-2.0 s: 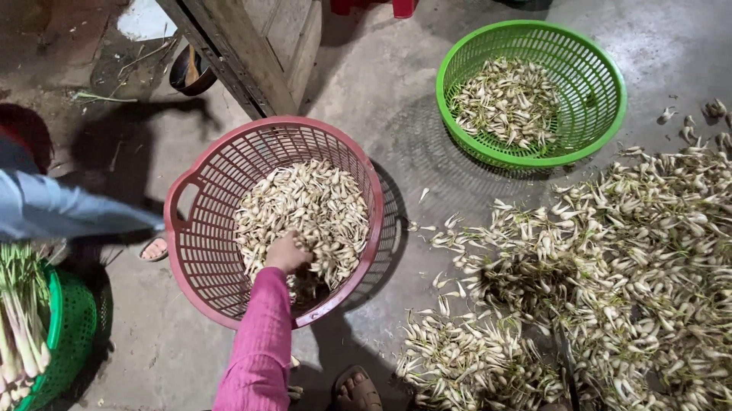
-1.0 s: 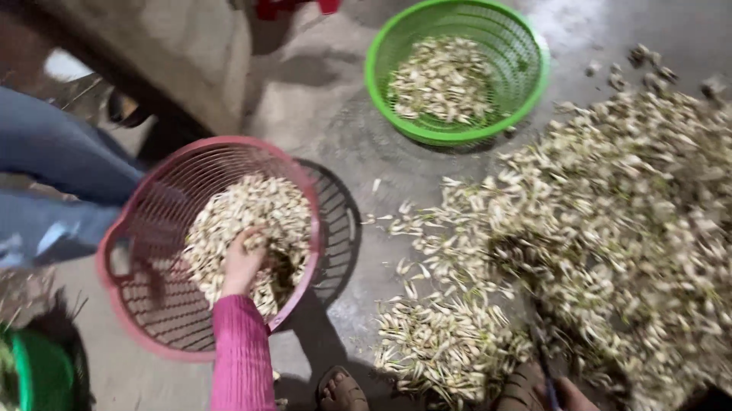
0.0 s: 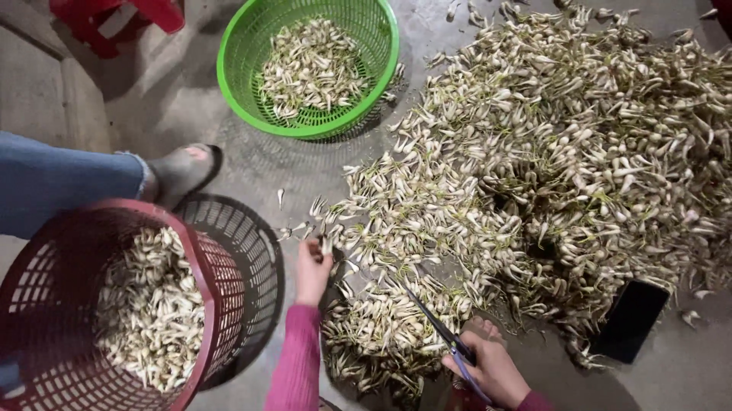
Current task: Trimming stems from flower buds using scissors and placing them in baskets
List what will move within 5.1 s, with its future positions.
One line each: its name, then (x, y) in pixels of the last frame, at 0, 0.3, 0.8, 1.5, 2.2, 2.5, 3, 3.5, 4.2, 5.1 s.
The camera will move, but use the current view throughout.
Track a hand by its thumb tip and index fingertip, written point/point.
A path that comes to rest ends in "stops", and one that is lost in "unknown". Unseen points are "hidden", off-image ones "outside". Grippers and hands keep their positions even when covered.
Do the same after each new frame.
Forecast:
blue-handled scissors: (453, 344) (456, 351) (450, 348) (465, 345) (458, 343) (471, 336) (469, 340) (458, 339) (477, 334) (465, 340)
small bunch of white buds: (326, 244) (378, 292) (396, 310) (342, 251) (402, 310) (360, 260) (377, 267) (394, 305) hidden hidden
left hand: (328, 259)/(318, 243) (377, 308)/(380, 293) (395, 324)/(397, 302) (345, 262)/(342, 257) (396, 318)/(411, 305) (372, 266)/(368, 258) (376, 280)/(379, 265) (391, 313)/(402, 301) (196, 302)/(154, 282) (349, 283)/(353, 276)
right hand: (448, 360)/(464, 362) (448, 368)/(465, 362) (443, 365)/(463, 362) (454, 359)/(478, 366) (451, 368)/(478, 367) (463, 355)/(480, 353) (461, 355)/(482, 358) (454, 358)/(477, 356) (473, 356)/(476, 349) (457, 363)/(481, 361)

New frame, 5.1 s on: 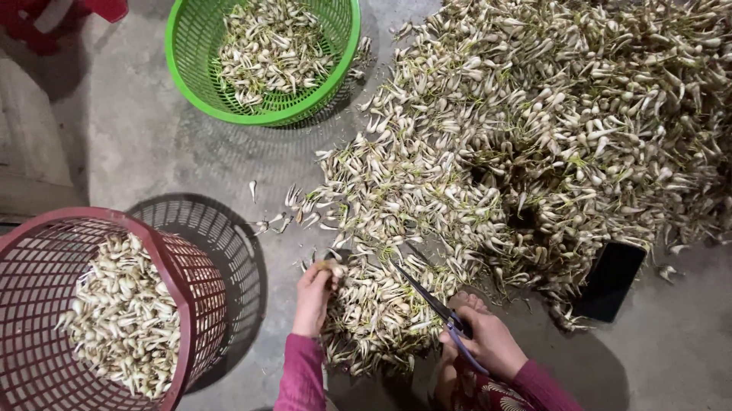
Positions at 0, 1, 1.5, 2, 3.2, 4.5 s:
blue-handled scissors: (447, 316) (446, 321) (440, 330) (428, 324) (463, 316) (442, 320)
small bunch of white buds: (336, 272) (347, 269) (349, 288) (378, 306) (332, 272) (392, 297)
left hand: (330, 270)/(333, 263) (351, 292)/(350, 275) (354, 297)/(344, 273) (376, 314)/(384, 305) (340, 276)/(333, 274) (396, 301)/(400, 304)
right hand: (440, 339)/(464, 335) (437, 342)/(462, 342) (434, 346)/(459, 345) (427, 350)/(453, 338) (454, 338)/(464, 298) (441, 346)/(469, 338)

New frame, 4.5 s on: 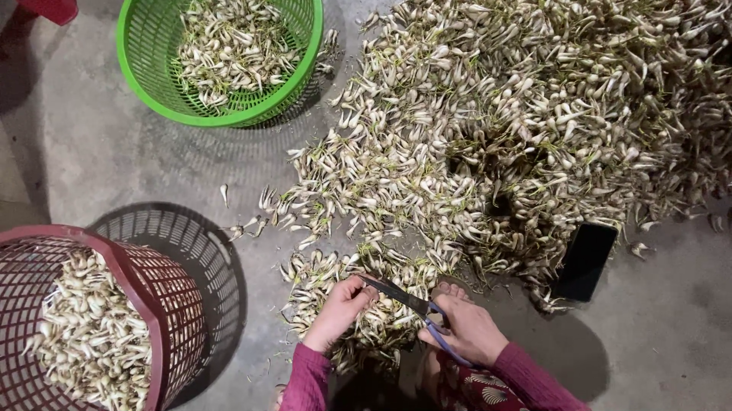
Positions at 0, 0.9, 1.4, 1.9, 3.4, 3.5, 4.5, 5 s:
small bunch of white buds: (368, 289) (325, 240) (348, 282) (355, 296) (359, 277) (357, 287) hidden hidden
left hand: (373, 293)/(377, 296) (332, 260)/(333, 249) (343, 286)/(344, 276) (346, 285)/(351, 280) (360, 286)/(364, 268) (362, 291)/(367, 275) (326, 276)/(329, 268) (327, 280)/(329, 273)
right hand: (419, 334)/(447, 323) (425, 324)/(444, 320) (413, 334)/(435, 332) (415, 333)/(437, 331) (426, 325)/(447, 328) (421, 330)/(444, 328) (429, 325)/(437, 327) (423, 335)/(429, 332)

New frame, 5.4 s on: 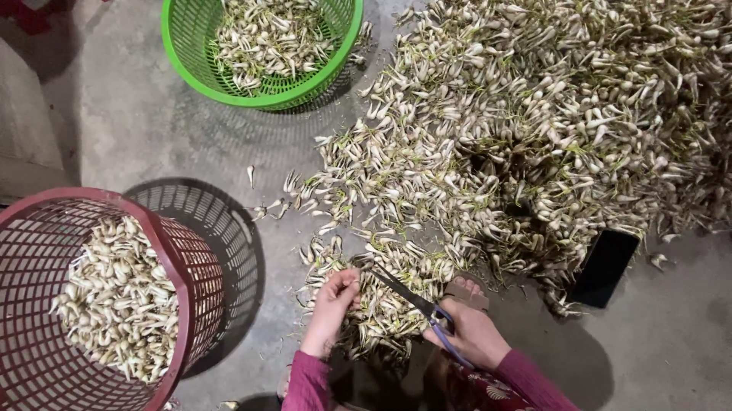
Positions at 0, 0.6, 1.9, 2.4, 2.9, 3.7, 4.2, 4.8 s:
blue-handled scissors: (429, 311) (460, 302) (453, 314) (434, 314) (451, 311) (432, 318) (434, 322) (441, 316)
small bunch of white buds: (353, 280) hidden (359, 257) (383, 293) (330, 268) (364, 281) (380, 299) (354, 275)
left hand: (357, 287)/(360, 272) (375, 288)/(372, 260) (360, 264)/(356, 260) (388, 299)/(394, 296) (334, 274)/(329, 268) (358, 285)/(359, 264) (374, 292)/(380, 290) (350, 269)/(353, 263)
right hand: (425, 332)/(448, 329) (454, 315)/(459, 305) (444, 329)/(458, 328) (432, 336)/(454, 330) (449, 327)/(456, 322) (429, 338)/(452, 338) (427, 339)/(452, 340) (437, 335)/(455, 338)

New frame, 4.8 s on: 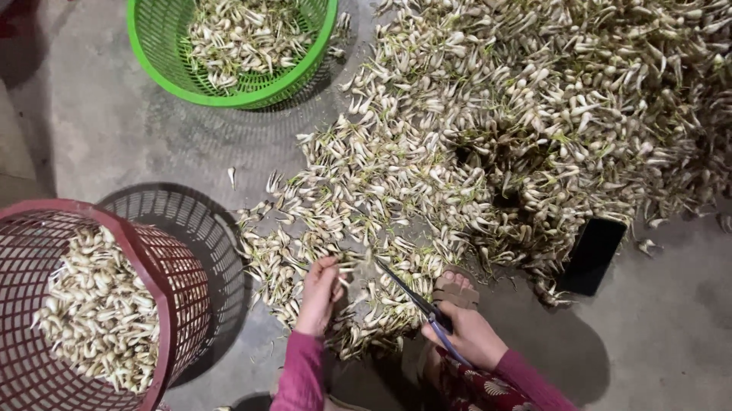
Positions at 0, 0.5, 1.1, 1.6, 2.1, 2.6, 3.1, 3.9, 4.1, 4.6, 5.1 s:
blue-handled scissors: (430, 312) (415, 310) (439, 296) (437, 308) (444, 306) (451, 312) (432, 311) (430, 303) (422, 300) (416, 300) (416, 304)
small bunch of white buds: (342, 275) (364, 282) hidden hidden hidden hidden hidden hidden hidden hidden hidden
small bunch of white buds: hidden hidden hidden (353, 282) (348, 255) (363, 278) (381, 293) (363, 275) (363, 284) (274, 273) (310, 269)
left hand: (337, 270)/(341, 263) (358, 286)/(362, 273) (174, 311)/(152, 289) (354, 291)/(352, 283) (357, 267)/(354, 254) (367, 284)/(366, 278) (383, 298)/(388, 292) (371, 280)/(371, 263) (373, 290)/(369, 277) (293, 274)/(286, 274) (314, 271)/(311, 256)
right hand: (426, 331)/(445, 332) (411, 326)/(431, 325) (430, 309)/(435, 306) (428, 319)/(431, 323) (438, 320)/(439, 318) (445, 325)/(461, 326) (429, 334)/(450, 325) (426, 322)/(446, 316) (422, 321)/(440, 312) (412, 320)/(431, 315) (407, 314)/(421, 317)

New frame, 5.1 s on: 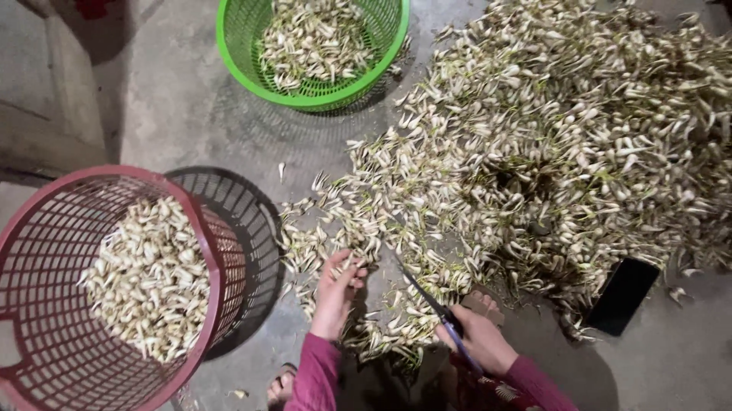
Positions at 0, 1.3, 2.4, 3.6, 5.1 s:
blue-handled scissors: (445, 316) (448, 306) (445, 320) (430, 317) (426, 322)
small bunch of white buds: (347, 266) (306, 240) (319, 264) (380, 276) (379, 285)
left hand: (350, 268)/(349, 254) (318, 253)/(314, 239) (323, 269)/(323, 263) (373, 285)/(376, 272) (370, 290)/(373, 280)
right hand: (435, 324)/(447, 331) (440, 321)/(459, 328) (435, 331)/(450, 337) (425, 329)/(436, 331) (421, 334)/(441, 334)

